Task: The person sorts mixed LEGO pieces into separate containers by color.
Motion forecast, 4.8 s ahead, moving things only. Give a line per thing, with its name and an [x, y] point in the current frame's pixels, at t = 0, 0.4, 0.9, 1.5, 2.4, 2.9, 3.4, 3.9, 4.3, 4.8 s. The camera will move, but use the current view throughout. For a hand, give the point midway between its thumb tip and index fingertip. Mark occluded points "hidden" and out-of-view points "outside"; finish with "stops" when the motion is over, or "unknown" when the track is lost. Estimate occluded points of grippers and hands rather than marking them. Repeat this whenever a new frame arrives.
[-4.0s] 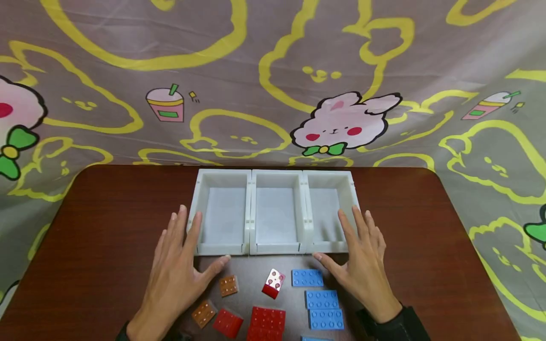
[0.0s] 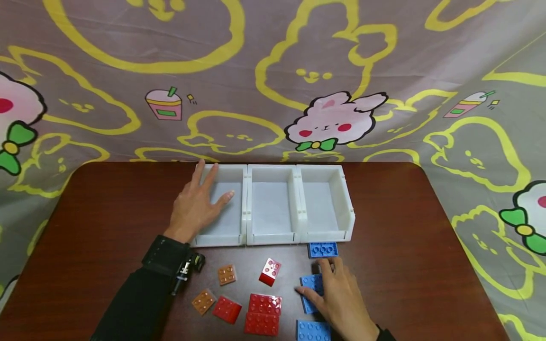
blue 2x4 LEGO brick: [312, 282] [316, 279] [320, 274] [323, 264] stops
blue 2x4 LEGO brick: [310, 305] [310, 305] [310, 305] [310, 305] [322, 292] [322, 286] [324, 281] [329, 283] stops
blue 2x4 LEGO brick: [313, 331] [313, 331] [313, 331] [313, 331] [313, 331] [313, 331] [313, 331] [301, 337] [311, 322] [326, 303]
right hand: [302, 276] [308, 274] [312, 280] [312, 280] [309, 291] [310, 297] [310, 295] [282, 339] [299, 324] [328, 313]

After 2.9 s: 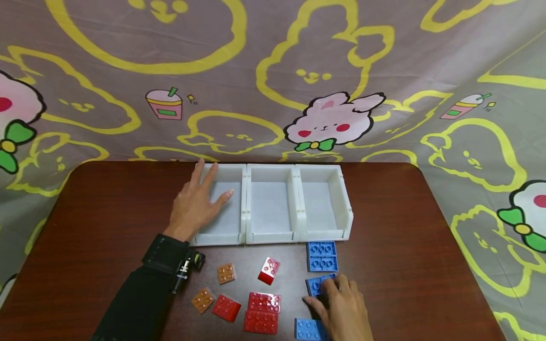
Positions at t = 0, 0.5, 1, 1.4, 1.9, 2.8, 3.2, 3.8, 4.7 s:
blue 2x4 LEGO brick: [311, 330] [311, 330] [300, 333] [309, 319] [324, 302] stops
red 2x3 LEGO brick: [269, 270] [269, 270] [269, 270] [269, 270] [269, 270] [269, 270] [269, 270] [275, 265] [285, 257]
right hand: [309, 295] [309, 293] [281, 337] [298, 322] [327, 311] [317, 310] [295, 296] [262, 279] [286, 262]

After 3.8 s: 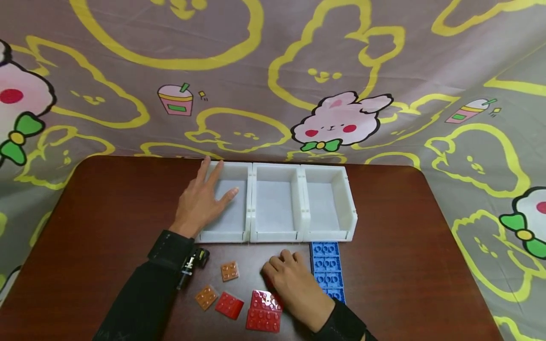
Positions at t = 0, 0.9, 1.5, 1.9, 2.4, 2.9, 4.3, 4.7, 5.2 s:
red 2x3 LEGO brick: [280, 264] [289, 256] [291, 255] [290, 251] stops
pair of red 2x4 LEGO bricks: [264, 312] [264, 312] [264, 312] [264, 312] [261, 313] [258, 312] [262, 296] [264, 290] [264, 265]
right hand: [266, 277] [291, 261] [290, 261] [289, 257] [253, 320] [249, 318] [258, 309] [253, 322] [254, 291]

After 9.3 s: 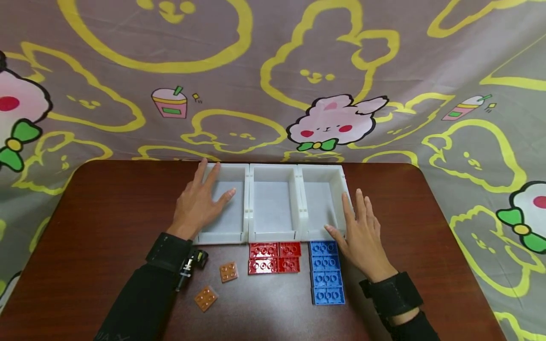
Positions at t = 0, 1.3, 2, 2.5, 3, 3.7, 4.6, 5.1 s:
orange 2x2 LEGO brick: [229, 272] [229, 272] [236, 272] [236, 257] [237, 252] stops
orange 2x2 LEGO brick: [206, 298] [206, 298] [206, 298] [206, 298] [206, 298] [212, 300] [236, 272] [239, 265]
left hand: [221, 177] [221, 187] [236, 272] [234, 264] [230, 260] [213, 302] [235, 277] [238, 280]

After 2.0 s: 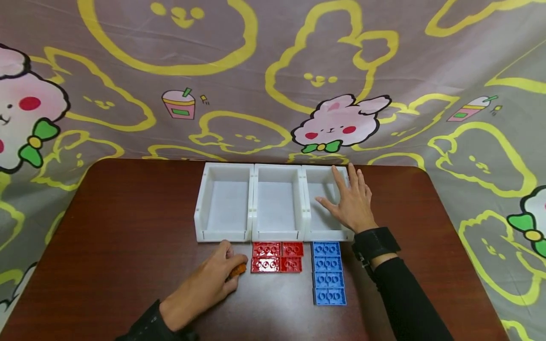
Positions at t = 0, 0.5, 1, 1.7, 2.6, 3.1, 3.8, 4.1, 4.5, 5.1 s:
orange 2x2 LEGO brick: [239, 269] [240, 255] [240, 250] stops
orange 2x2 LEGO brick: [210, 295] [210, 295] [210, 295] [215, 295] [239, 269] [241, 263] stops
orange 2x2 LEGO brick: hidden hidden hidden hidden hidden hidden [246, 332] [245, 297] [243, 299] [245, 291]
left hand: [239, 269] [237, 262] [234, 257] [217, 297] [238, 274] [241, 277] [252, 330] [246, 296] stops

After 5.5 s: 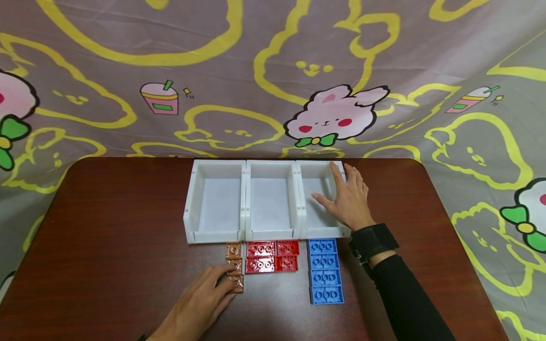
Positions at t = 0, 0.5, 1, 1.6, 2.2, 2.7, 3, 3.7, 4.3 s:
blue 2x4 LEGO brick: [324, 261] [324, 261] [324, 261] [324, 261] [324, 261] [324, 261] [324, 261] [324, 261] [312, 266]
left hand: [234, 289] [235, 287] [202, 183] [215, 170] stops

